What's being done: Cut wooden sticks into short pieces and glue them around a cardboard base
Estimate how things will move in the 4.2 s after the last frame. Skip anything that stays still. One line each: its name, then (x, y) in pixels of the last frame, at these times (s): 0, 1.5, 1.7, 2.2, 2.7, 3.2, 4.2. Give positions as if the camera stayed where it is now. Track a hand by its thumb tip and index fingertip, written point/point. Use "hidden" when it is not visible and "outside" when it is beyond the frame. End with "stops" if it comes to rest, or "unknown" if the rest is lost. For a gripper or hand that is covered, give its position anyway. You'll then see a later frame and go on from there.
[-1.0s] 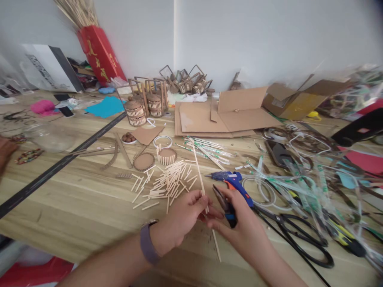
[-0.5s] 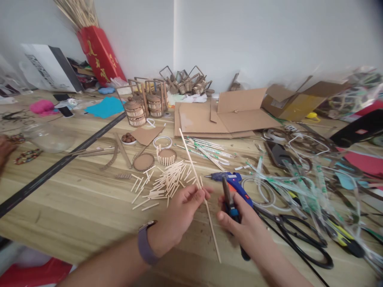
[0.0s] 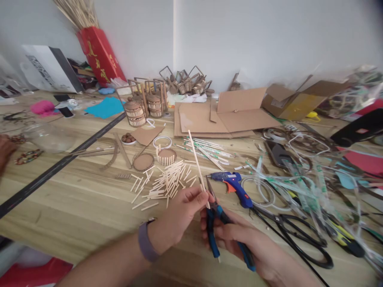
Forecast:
blue-handled pliers: (220, 219) (230, 220) (230, 220) (228, 220) (227, 214) (229, 217) (231, 207)
thin wooden stick: (199, 169) (227, 191) (227, 191) (228, 189) (231, 184) (234, 186) (244, 200)
short wooden stick piece: (206, 199) (211, 216) (211, 216) (211, 213) (211, 206) (213, 209) hidden
left hand: (215, 195)/(215, 206) (223, 218)/(225, 234) (223, 218)/(226, 234) (222, 218)/(224, 235) (215, 208)/(219, 220) (216, 210)/(220, 225) (204, 209)/(206, 214)
right hand: (216, 231)/(207, 216) (231, 237)/(219, 230) (231, 238)/(217, 230) (231, 239)/(219, 233) (222, 227)/(213, 220) (226, 231)/(219, 226) (223, 204)/(225, 208)

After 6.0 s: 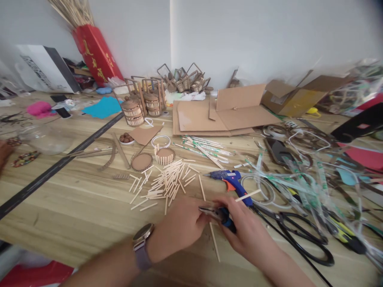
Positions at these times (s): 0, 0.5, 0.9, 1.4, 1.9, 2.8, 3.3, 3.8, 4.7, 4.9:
blue-handled pliers: (223, 216) (224, 213) (221, 212) (241, 216) (232, 221) (231, 222) (232, 219) (234, 222) (240, 211) (258, 205)
thin wooden stick: (238, 199) (205, 184) (210, 183) (206, 181) (220, 195) (226, 200) (225, 198) (230, 200) (223, 178) (225, 187)
short wooden stick piece: hidden hidden hidden (201, 196) (211, 210) (215, 214) (213, 213) (216, 214) (206, 193) hidden
left hand: (206, 212)/(215, 219) (209, 200)/(210, 209) (215, 202)/(220, 209) (208, 197)/(210, 204) (215, 217)/(216, 229) (220, 221)/(222, 236) (214, 219)/(213, 230) (218, 215)/(216, 233) (206, 197)/(203, 211) (206, 200)/(202, 213)
right hand: (225, 219)/(210, 204) (212, 212)/(213, 190) (213, 212)/(210, 191) (226, 212)/(219, 211) (215, 224)/(207, 222) (218, 229)/(220, 237) (220, 224)/(229, 241) (219, 223)/(219, 231) (224, 211)/(224, 216) (235, 201)/(231, 196)

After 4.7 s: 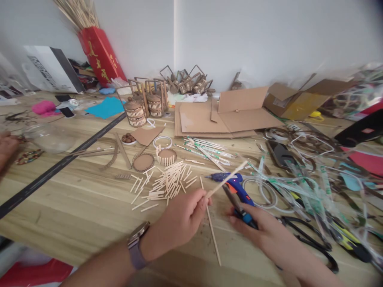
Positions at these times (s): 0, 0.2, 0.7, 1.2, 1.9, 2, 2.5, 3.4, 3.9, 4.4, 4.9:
blue-handled pliers: (243, 214) (261, 209) (231, 209) (228, 211) (235, 215) (235, 214) (225, 219) (265, 207) (239, 206) (270, 199) (250, 205)
thin wooden stick: (226, 180) (227, 190) (225, 208) (221, 210) (222, 215) (221, 216) (232, 207) (218, 192) (256, 241) (221, 196) (230, 209)
short wooden stick piece: (208, 195) hidden hidden hidden hidden hidden hidden (211, 200) (241, 248) (216, 205) (223, 218)
left hand: (209, 199)/(205, 213) (208, 203)/(204, 215) (207, 213)/(207, 218) (200, 215)/(203, 222) (186, 182)/(188, 190) (192, 185)/(194, 194) (207, 215)/(217, 225) (215, 202)/(216, 221) (251, 252)/(240, 276) (226, 206)/(226, 223) (234, 219)/(228, 234)
right hand: (227, 214)/(226, 219) (238, 204)/(234, 199) (221, 208)/(225, 214) (218, 209)/(224, 216) (222, 213)/(226, 220) (222, 214)/(220, 214) (220, 220)/(210, 205) (243, 198)/(239, 184) (227, 203)/(223, 206) (241, 195)/(241, 194) (227, 202)/(227, 202)

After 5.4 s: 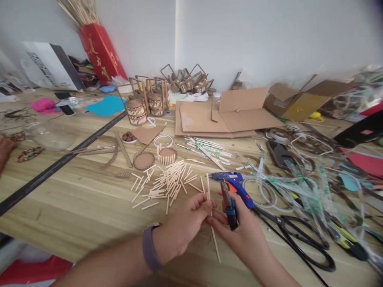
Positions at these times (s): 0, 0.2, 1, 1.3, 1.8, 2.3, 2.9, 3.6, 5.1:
blue-handled pliers: (230, 210) (227, 210) (230, 216) (229, 215) (228, 216) (227, 214) (230, 219) (232, 208) (226, 212)
thin wooden stick: (209, 194) (209, 194) (215, 194) (219, 198) (220, 199) (219, 197) (224, 200) (218, 207) hidden
left hand: (222, 199)/(221, 210) (221, 199)/(219, 209) (215, 206)/(216, 216) (216, 211)/(222, 223) (215, 211)/(221, 225) (215, 205)/(216, 219) (215, 208)/(216, 223) (208, 210)/(212, 215) (221, 203)/(217, 215)
right hand: (210, 215)/(213, 195) (211, 214)/(216, 197) (229, 228)/(222, 226) (227, 229)/(217, 224) (223, 228)/(218, 228) (221, 224)/(214, 220) (223, 225)/(214, 221) (228, 208)/(225, 204) (214, 214)/(213, 197)

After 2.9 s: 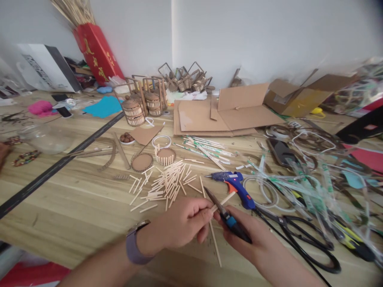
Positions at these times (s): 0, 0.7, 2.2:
blue-handled pliers: (230, 221) (232, 209) (226, 213)
thin wooden stick: (223, 202) (218, 208) hidden
left hand: (215, 210)/(216, 225) (208, 211)/(212, 217) (221, 204)/(217, 217)
right hand: (223, 227)/(214, 223) (228, 209)/(224, 205) (214, 216)/(213, 198)

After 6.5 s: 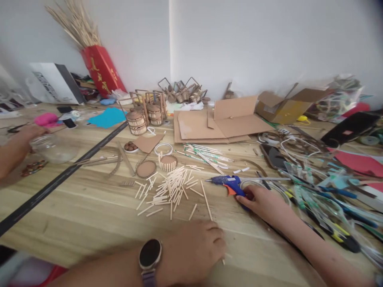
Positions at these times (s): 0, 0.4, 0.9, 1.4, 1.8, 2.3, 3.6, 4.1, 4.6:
long wooden stick: (211, 218) (211, 218) (211, 218) (211, 218) (205, 213) (196, 214) (206, 219) (173, 256) (119, 195)
blue hot glue gun: (233, 183) (238, 178) (250, 178) (272, 180) (274, 181) (264, 183) (252, 200) stops
round cardboard base with upright sticks: (168, 163) (168, 163) (167, 163) (201, 165) (236, 196) stops
left hand: (225, 259)/(222, 253) (191, 197)/(187, 206) (171, 164)/(170, 161) (195, 168)/(197, 175) (225, 244)/(217, 246) (193, 243)/(190, 250) (199, 218)/(202, 220) (141, 258)/(161, 256) (132, 193)/(132, 199)
right hand: (238, 195)/(241, 199) (244, 190)/(245, 193) (248, 196)/(246, 192) (257, 191)/(257, 189) (259, 193)/(260, 191) (254, 196)/(254, 193) (248, 212)/(251, 212) (249, 211)/(257, 216) (246, 212)/(253, 217)

